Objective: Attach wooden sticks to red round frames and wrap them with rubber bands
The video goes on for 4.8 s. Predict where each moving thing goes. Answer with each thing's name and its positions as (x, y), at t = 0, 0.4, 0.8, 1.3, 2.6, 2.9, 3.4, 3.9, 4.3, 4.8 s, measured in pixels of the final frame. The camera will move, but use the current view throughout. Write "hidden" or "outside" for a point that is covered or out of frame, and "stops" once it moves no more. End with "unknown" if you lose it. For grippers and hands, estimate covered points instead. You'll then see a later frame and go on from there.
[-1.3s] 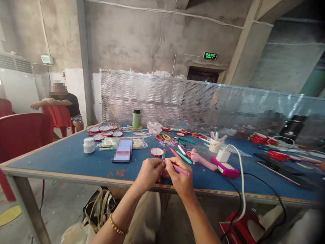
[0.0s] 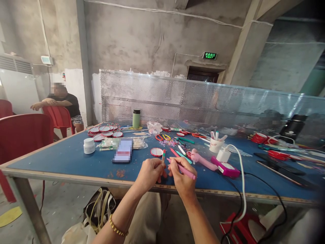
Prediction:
pink pen-shaped tool: (183, 169) (178, 168) (178, 169) (177, 169) (176, 168) (180, 169) (179, 169) (176, 168) (176, 168) (179, 169)

